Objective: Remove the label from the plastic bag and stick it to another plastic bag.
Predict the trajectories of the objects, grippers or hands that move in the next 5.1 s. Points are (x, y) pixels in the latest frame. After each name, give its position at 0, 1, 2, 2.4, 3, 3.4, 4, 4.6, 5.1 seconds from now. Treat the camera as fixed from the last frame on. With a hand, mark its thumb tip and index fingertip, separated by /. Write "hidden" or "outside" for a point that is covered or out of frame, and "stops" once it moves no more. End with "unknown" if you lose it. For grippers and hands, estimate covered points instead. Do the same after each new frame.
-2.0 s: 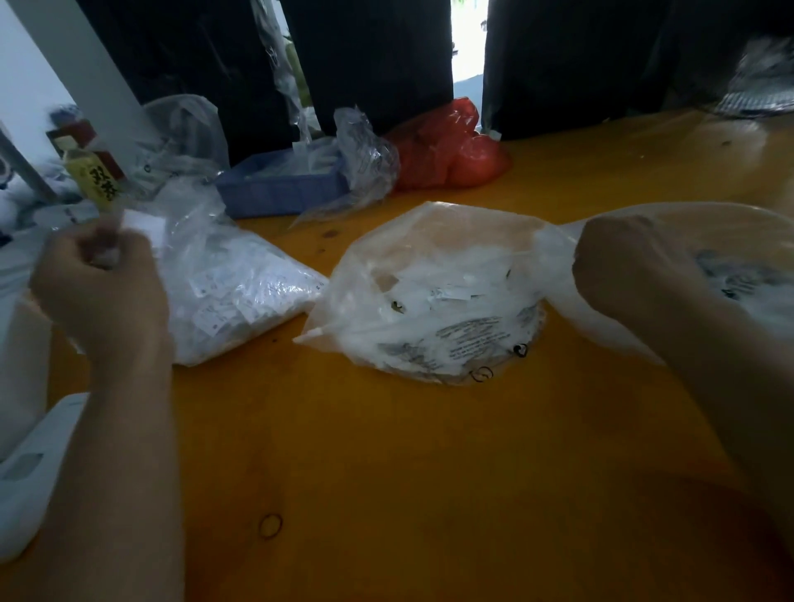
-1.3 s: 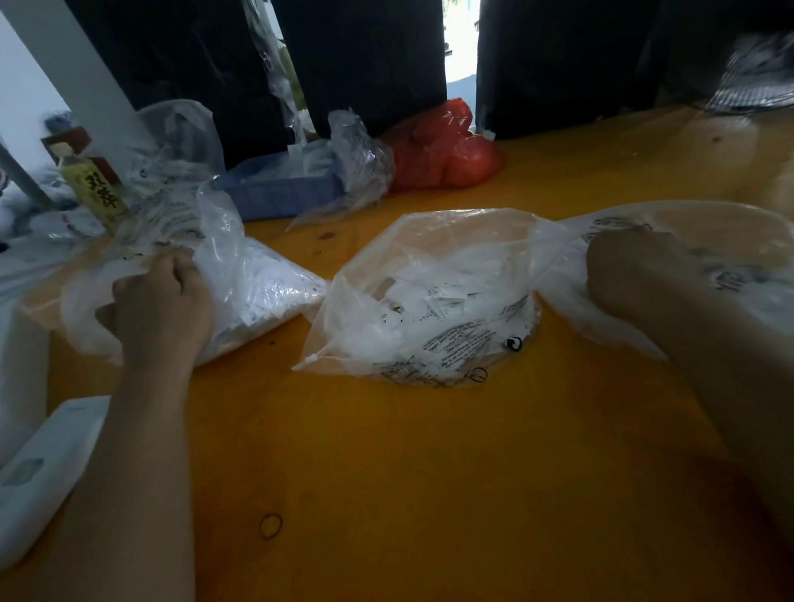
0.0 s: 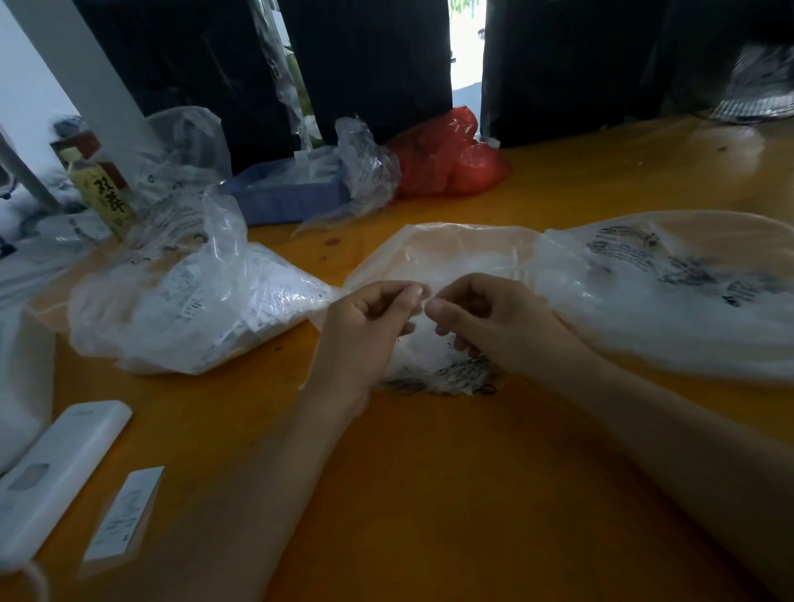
small clear plastic sleeve: (423, 305) (406, 310) (415, 309) (421, 312) (425, 314) (424, 315) (425, 321) (423, 322) (430, 320)
small white printed label: hidden hidden (467, 277) (478, 283) (477, 274) (458, 286) (448, 301) (433, 307) (431, 321)
left hand: (414, 285)/(426, 281) (392, 286)/(405, 286) (416, 303)/(415, 292) (421, 292)/(430, 294) (431, 308)/(436, 294) (437, 309)/(439, 294) (431, 308)/(436, 292) (424, 296)/(426, 285) (424, 298)/(434, 283)
right hand: (433, 295)/(434, 307) (457, 298)/(458, 304) (482, 268)/(477, 247) (490, 267)/(469, 247) (465, 280)/(460, 241) (464, 277)/(453, 271) (461, 287)/(444, 279) (446, 290)/(443, 283) (457, 282)/(452, 282)

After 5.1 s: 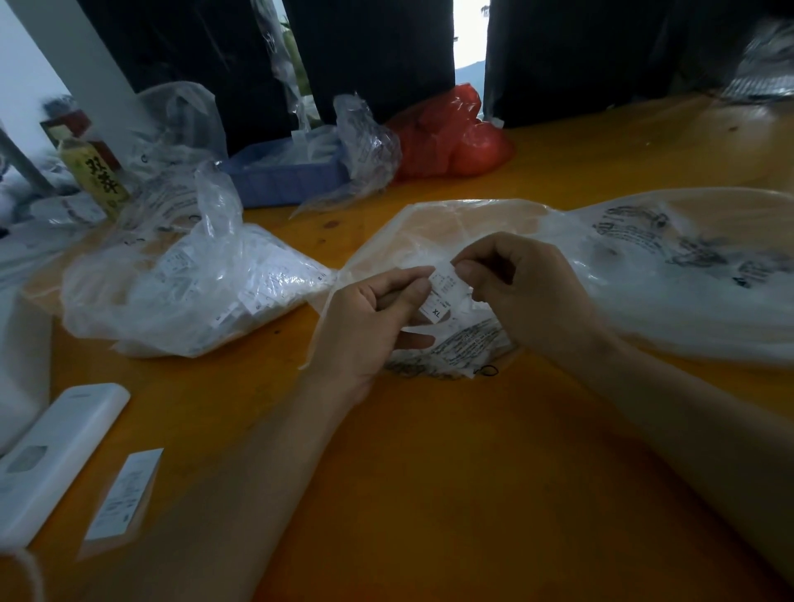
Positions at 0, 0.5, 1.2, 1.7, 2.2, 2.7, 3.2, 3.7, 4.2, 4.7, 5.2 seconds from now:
small clear plastic sleeve: (432, 302) (424, 304) (150, 225) hidden hidden hidden hidden hidden hidden hidden hidden
small white printed label: (433, 303) (424, 305) (150, 226) hidden hidden hidden hidden hidden hidden hidden hidden
small clear plastic sleeve: hidden hidden hidden hidden (439, 277) (440, 294) (434, 295) (409, 283) (409, 303) (415, 301) (405, 290)
left hand: (426, 280)/(436, 263) (424, 274)/(431, 260) (130, 244)/(133, 216) (160, 253)/(164, 246) (432, 266)/(438, 255) (434, 281)/(446, 281) (420, 277)/(429, 280) (403, 270)/(399, 271) (405, 271)/(411, 269) (414, 276)/(415, 269) (396, 266)/(403, 268)
right hand: (460, 263)/(455, 263) (443, 284)/(437, 274) (641, 252)/(635, 263) (628, 231)/(630, 249) (464, 245)/(442, 246) (450, 257)/(450, 274) (451, 262)/(450, 281) (449, 274)/(452, 285) (433, 332)/(426, 309) (457, 252)/(468, 262) (471, 258)/(485, 220)

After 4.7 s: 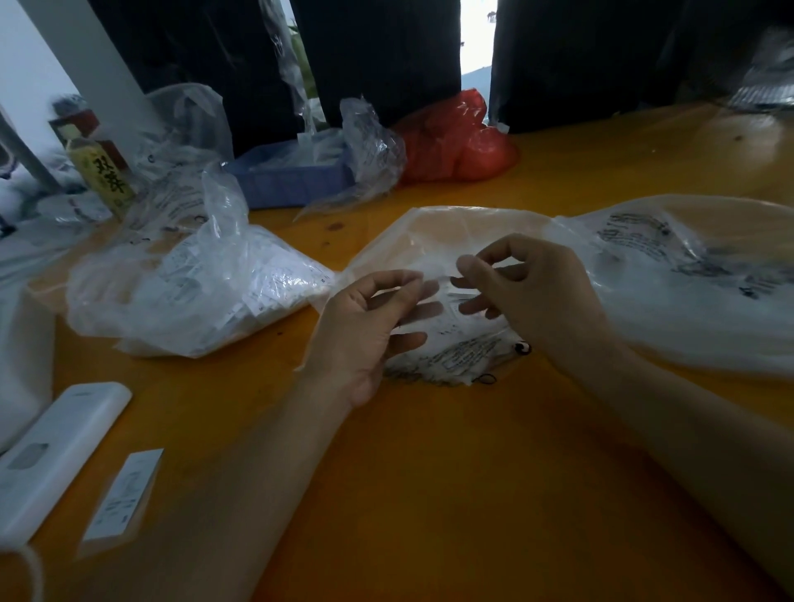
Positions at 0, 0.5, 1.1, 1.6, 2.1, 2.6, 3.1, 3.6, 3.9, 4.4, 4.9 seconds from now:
small white printed label: hidden (474, 251) (502, 252) (466, 248) (457, 265) (450, 280) (460, 291) (457, 298) (453, 285) (451, 274) (452, 287)
left hand: (418, 280)/(418, 273) (400, 270)/(407, 272) (419, 281)/(422, 273) (425, 287)/(423, 272) (431, 288)/(428, 271) (422, 289)/(424, 275) (418, 285)/(418, 273) (431, 294)/(428, 272) (436, 303)/(431, 276) (437, 298)/(428, 276) (428, 296)/(423, 274)
right hand: (461, 257)/(473, 267) (475, 263)/(490, 226) (485, 255)/(492, 250) (479, 244)/(476, 230) (471, 257)/(467, 247) (470, 269)/(458, 259) (478, 276)/(465, 275) (468, 281)/(458, 282) (465, 266)/(462, 259) (468, 264)/(472, 256) (467, 275)/(467, 271)

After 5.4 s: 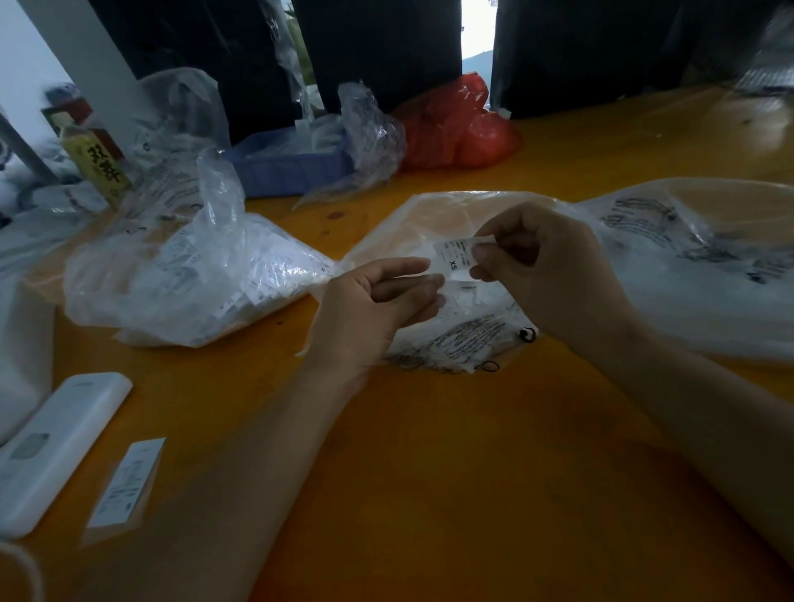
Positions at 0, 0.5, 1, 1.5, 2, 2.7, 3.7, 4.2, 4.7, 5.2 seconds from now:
small white printed label: (463, 254) (455, 257) (452, 264) (449, 288) (462, 254) (453, 278) (456, 265) (456, 271) (460, 259) (454, 277)
right hand: (474, 243)/(479, 238) (472, 249)/(474, 243) (473, 255)/(473, 248) (464, 269)/(453, 265) (477, 246)/(482, 238) (472, 261)/(463, 253) (472, 257)/(472, 252) (476, 260)/(470, 255) (475, 252)/(475, 243) (477, 265)/(464, 259)

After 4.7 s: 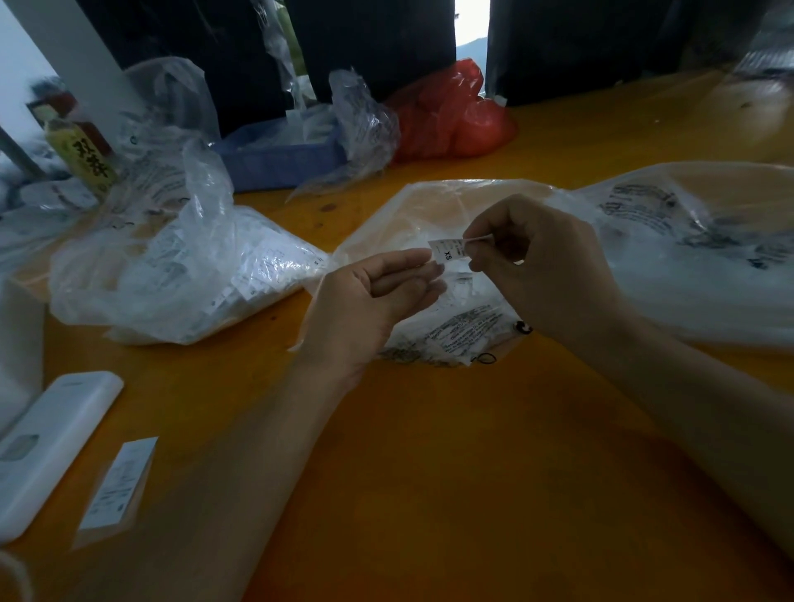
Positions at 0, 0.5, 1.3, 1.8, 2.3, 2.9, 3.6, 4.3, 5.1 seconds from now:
small clear plastic sleeve: (427, 281) (425, 283) (420, 287) (413, 251) hidden hidden hidden hidden hidden
small white printed label: (454, 249) (449, 268) (420, 290) (413, 251) hidden hidden hidden hidden hidden
small clear plastic sleeve: hidden hidden hidden hidden hidden (509, 158) (422, 275) (391, 287) (412, 276)
left hand: (425, 285)/(428, 258) (426, 279)/(426, 254) (420, 268)/(427, 250) (406, 255)/(399, 226) (170, 262)/(167, 245) (265, 200)/(287, 189) (419, 261)/(425, 260) (399, 255)/(395, 248) (402, 254)/(413, 252)
right hand: (470, 242)/(470, 233) (473, 255)/(459, 249) (438, 275)/(433, 266) (465, 242)/(465, 235) (623, 259)/(633, 262) (564, 145)/(556, 129) (446, 244)/(452, 215) (442, 295)/(447, 280) (485, 223)/(471, 224)

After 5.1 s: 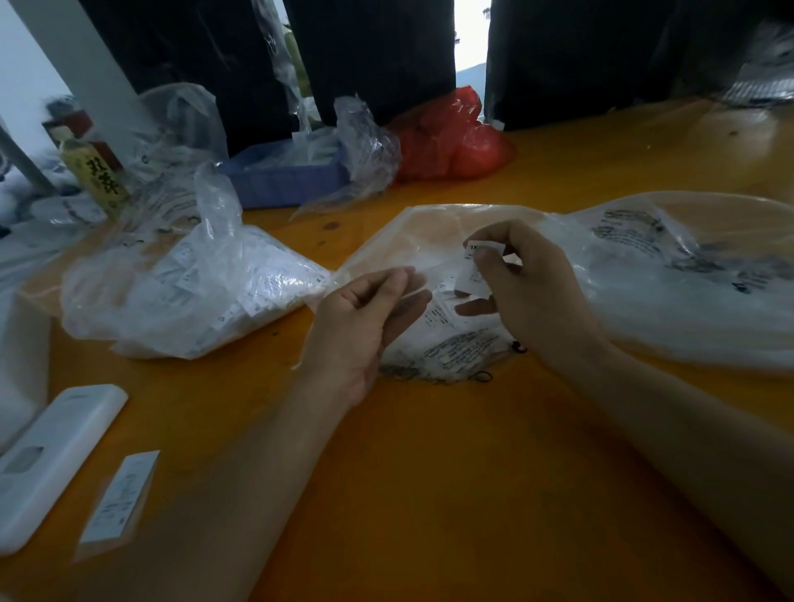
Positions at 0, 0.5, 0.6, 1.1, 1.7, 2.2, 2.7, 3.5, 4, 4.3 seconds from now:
small clear plastic sleeve: (411, 295) (420, 297) (421, 298) (430, 300) (429, 303) (429, 310) (418, 306) (163, 266) hidden hidden
small white printed label: (480, 264) (467, 254) (465, 257) (459, 268) (448, 287) (444, 299) (418, 306) (163, 266) hidden hidden
left hand: (402, 274)/(412, 272) (420, 277)/(418, 271) (421, 277)/(419, 271) (435, 288)/(427, 274) (424, 294)/(427, 278) (426, 290)/(436, 279) (418, 278)/(429, 271) (154, 270)/(147, 252) (190, 247)/(199, 237) (185, 225)/(207, 215)
right hand: (481, 246)/(468, 246) (477, 243)/(475, 231) (477, 243)/(472, 232) (475, 252)/(468, 245) (468, 266)/(449, 262) (459, 274)/(444, 258) (437, 288)/(430, 280) (599, 248)/(619, 265) (620, 277)/(617, 287) (626, 270)/(620, 283)

